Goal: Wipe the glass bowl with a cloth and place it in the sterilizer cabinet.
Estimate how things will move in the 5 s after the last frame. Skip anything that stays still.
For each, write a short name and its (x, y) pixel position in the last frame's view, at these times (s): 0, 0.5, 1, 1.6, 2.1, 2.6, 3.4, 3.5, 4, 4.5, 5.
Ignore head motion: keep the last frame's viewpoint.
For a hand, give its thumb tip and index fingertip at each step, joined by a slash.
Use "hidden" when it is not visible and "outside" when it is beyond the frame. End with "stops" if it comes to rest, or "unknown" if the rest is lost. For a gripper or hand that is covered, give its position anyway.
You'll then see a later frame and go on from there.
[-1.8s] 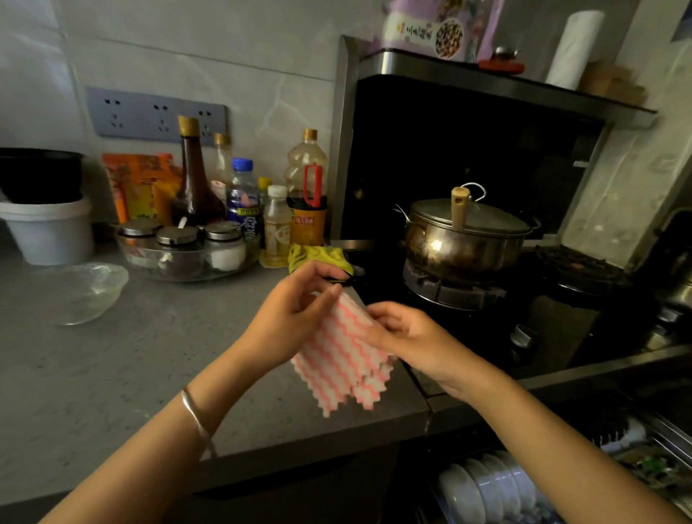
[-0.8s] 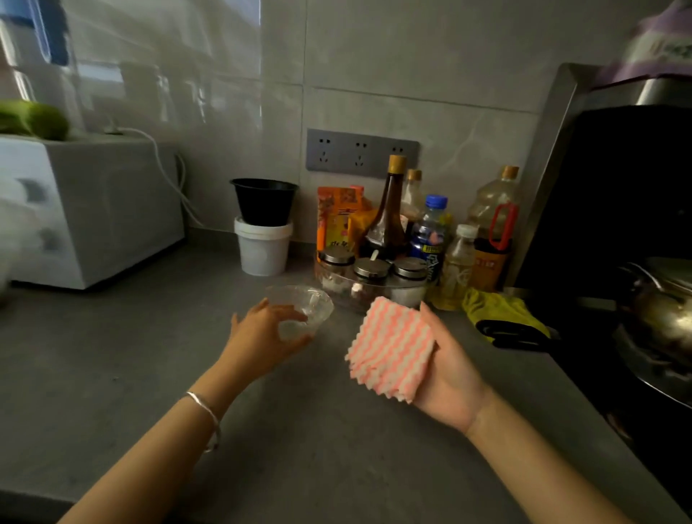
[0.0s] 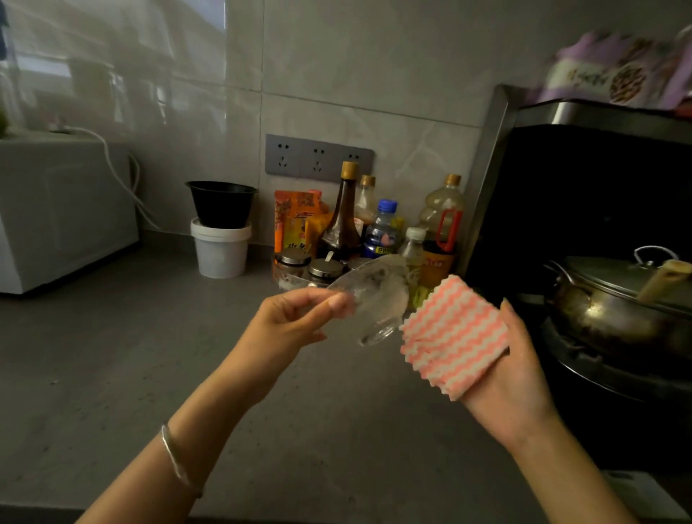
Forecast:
pink and white striped cloth: (454, 336) (514, 340) (480, 330) (475, 347) (461, 354) (502, 350) (461, 363) (439, 360) (459, 361) (446, 343) (496, 361)
clear glass bowl: (368, 301) (463, 341) (453, 341) (447, 356) (437, 355) (447, 364) (421, 363) (415, 366) (427, 356) (421, 357) (430, 367)
left hand: (338, 300)/(353, 304) (432, 331)/(446, 340) (413, 290)/(431, 340) (384, 295)/(420, 360) (387, 294)/(419, 354) (376, 304)/(414, 340) (364, 297)/(382, 365) (370, 299)/(389, 368) (374, 289)/(394, 362) (373, 293)/(397, 362) (357, 315)/(392, 338)
right hand: (502, 301)/(448, 288) (560, 329)/(499, 274) (481, 330)/(485, 277) (485, 348)/(469, 291) (470, 356)/(451, 297) (505, 305)/(488, 342) (470, 362)/(458, 296) (450, 363)/(432, 303) (469, 363)/(463, 296) (448, 367)/(448, 294) (506, 300)/(480, 355)

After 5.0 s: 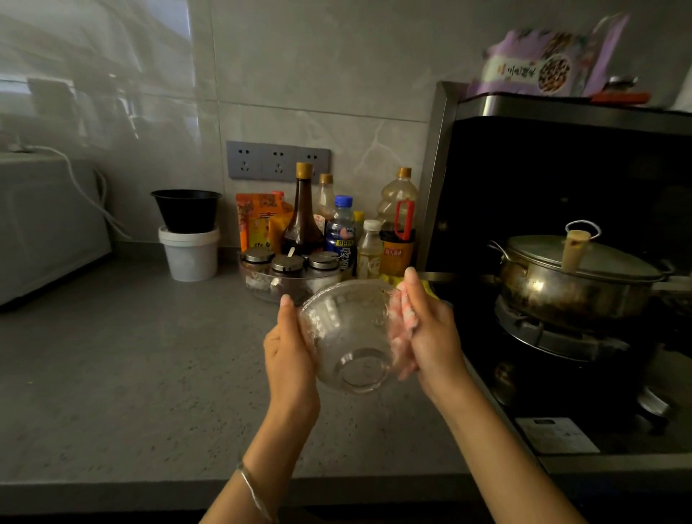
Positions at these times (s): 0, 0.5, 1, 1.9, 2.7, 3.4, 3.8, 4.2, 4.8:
pink and white striped cloth: (404, 324) (367, 345) (332, 326) (348, 324) (405, 321) (382, 317) (392, 309) (394, 323) (353, 329)
clear glass bowl: (351, 335) (354, 368) (348, 358) (338, 340) (375, 358) (344, 332) (359, 341) (368, 359) (343, 339)
left hand: (289, 296)/(324, 314) (338, 291)/(334, 352) (305, 296)/(335, 348) (312, 280)/(319, 339) (363, 298)/(348, 345) (296, 290)/(305, 348) (315, 298)/(321, 347) (333, 288)/(341, 339) (323, 300)/(329, 345)
right hand: (408, 272)/(393, 322) (356, 293)/(363, 349) (337, 335)/(328, 291) (356, 331)/(351, 276) (402, 269)/(408, 333) (386, 311)/(382, 260) (400, 290)/(378, 263) (405, 281)/(397, 339) (359, 309)/(351, 257)

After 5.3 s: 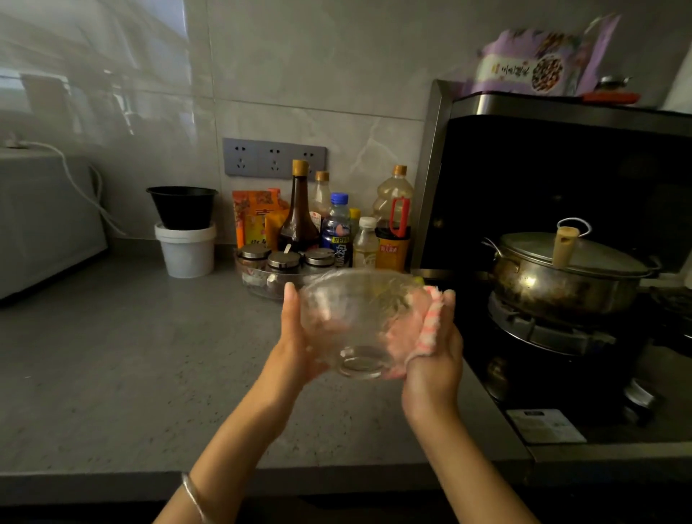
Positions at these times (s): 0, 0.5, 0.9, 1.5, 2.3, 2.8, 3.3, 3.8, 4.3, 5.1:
pink and white striped cloth: (417, 327) (347, 361) (351, 370) (341, 355) (332, 404) (348, 388) (350, 378) (349, 372) (352, 380) (332, 397)
clear glass bowl: (360, 322) (331, 363) (333, 349) (338, 335) (333, 409) (330, 417) (335, 406) (330, 394) (343, 381) (343, 371)
left hand: (293, 283)/(349, 309) (290, 325)/(322, 311) (282, 323)/(303, 305) (313, 342)/(320, 297) (289, 375)/(310, 346) (295, 381)/(319, 344) (299, 368)/(321, 334) (288, 359)/(316, 329) (299, 346)/(321, 323) (301, 351)/(315, 321)
right hand: (442, 290)/(408, 300) (339, 331)/(322, 324) (292, 451)/(293, 357) (345, 384)/(321, 361) (356, 431)/(324, 404) (370, 433)/(341, 408) (371, 421)/(344, 399) (369, 423)/(343, 401) (369, 412)/(340, 397) (354, 473)/(316, 413)

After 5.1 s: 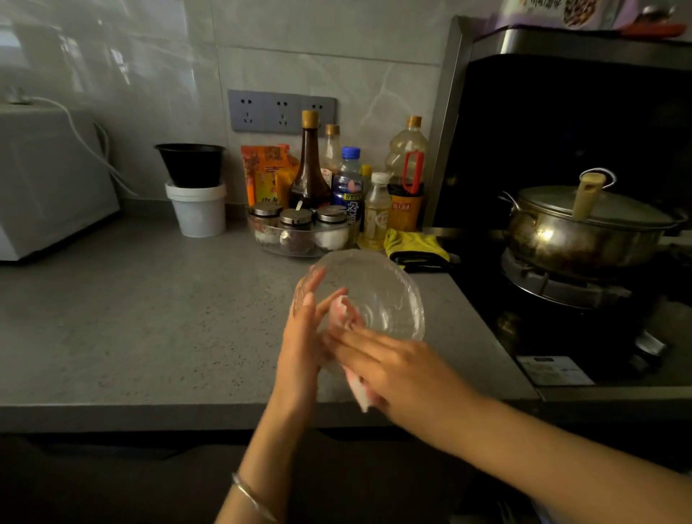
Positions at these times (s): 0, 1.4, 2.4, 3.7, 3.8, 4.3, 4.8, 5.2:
pink and white striped cloth: (349, 340) (368, 329) (391, 319) (367, 306) (380, 296) (374, 328) (364, 313) (381, 309)
clear glass bowl: (361, 313) (358, 325) (364, 321) (342, 334) (344, 321) (336, 318) (346, 312) (364, 329)
left hand: (321, 292)/(332, 268) (301, 283)/(337, 271) (318, 274)/(346, 261) (285, 308)/(312, 334) (287, 302)/(316, 329) (275, 296)/(302, 320) (302, 286)/(340, 310) (317, 298)/(340, 326)
right hand: (371, 407)/(335, 354) (341, 381)/(345, 329) (375, 352)/(369, 328) (362, 343)/(353, 309) (372, 329)/(369, 294) (371, 339)/(374, 285) (349, 321)/(341, 271) (375, 271)/(353, 242)

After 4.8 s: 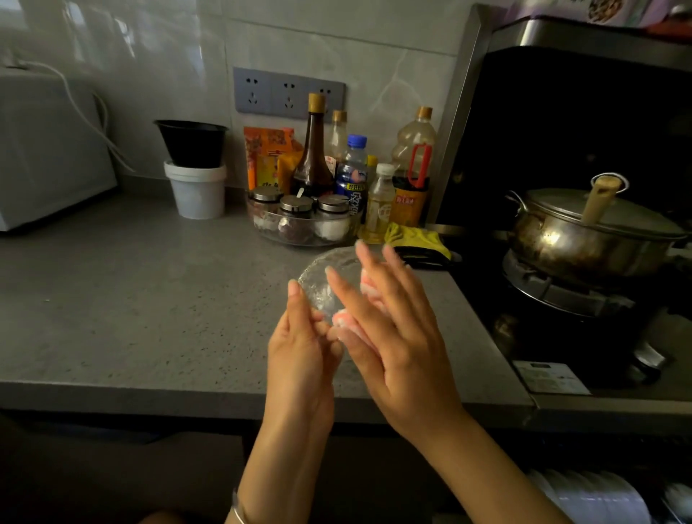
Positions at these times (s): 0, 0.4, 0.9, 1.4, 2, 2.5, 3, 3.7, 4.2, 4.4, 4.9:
pink and white striped cloth: (359, 308) (377, 305) (383, 291) (446, 356) (454, 352) (460, 348) stops
clear glass bowl: (341, 305) (357, 323) (369, 319) (356, 327) (555, 376) outside outside outside outside outside outside
left hand: (296, 275)/(334, 302) (311, 289)/(333, 319) (325, 277)/(342, 309) (314, 282)/(323, 314) (540, 318)/(541, 356) outside outside/(684, 515) outside outside outside outside
right hand: (343, 315)/(338, 262) (374, 264)/(353, 233) (392, 246)/(370, 261) (441, 324)/(433, 320) (623, 322)/(563, 319) outside outside outside outside outside outside

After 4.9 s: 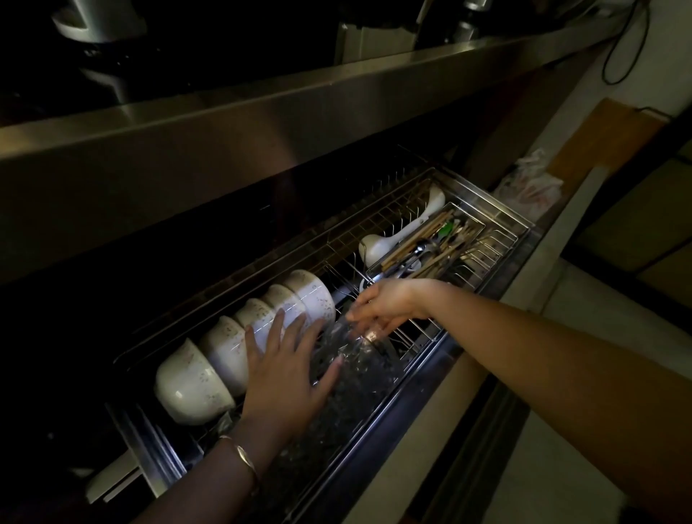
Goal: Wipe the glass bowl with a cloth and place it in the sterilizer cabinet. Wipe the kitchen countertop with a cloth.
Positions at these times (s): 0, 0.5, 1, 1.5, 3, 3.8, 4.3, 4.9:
clear glass bowl: (360, 357) (346, 377) (346, 377) hidden hidden hidden hidden hidden
sterilizer cabinet drawer with wire rack: (337, 341) (337, 341) (345, 337) (322, 309) (110, 393) (110, 393) hidden hidden
left hand: (341, 353)/(320, 324) (337, 388)/(320, 320) (122, 430)/(128, 263) outside unknown
right hand: (346, 316)/(346, 323) (370, 397)/(424, 314) (294, 478)/(405, 397) (213, 406)/(296, 305) unknown

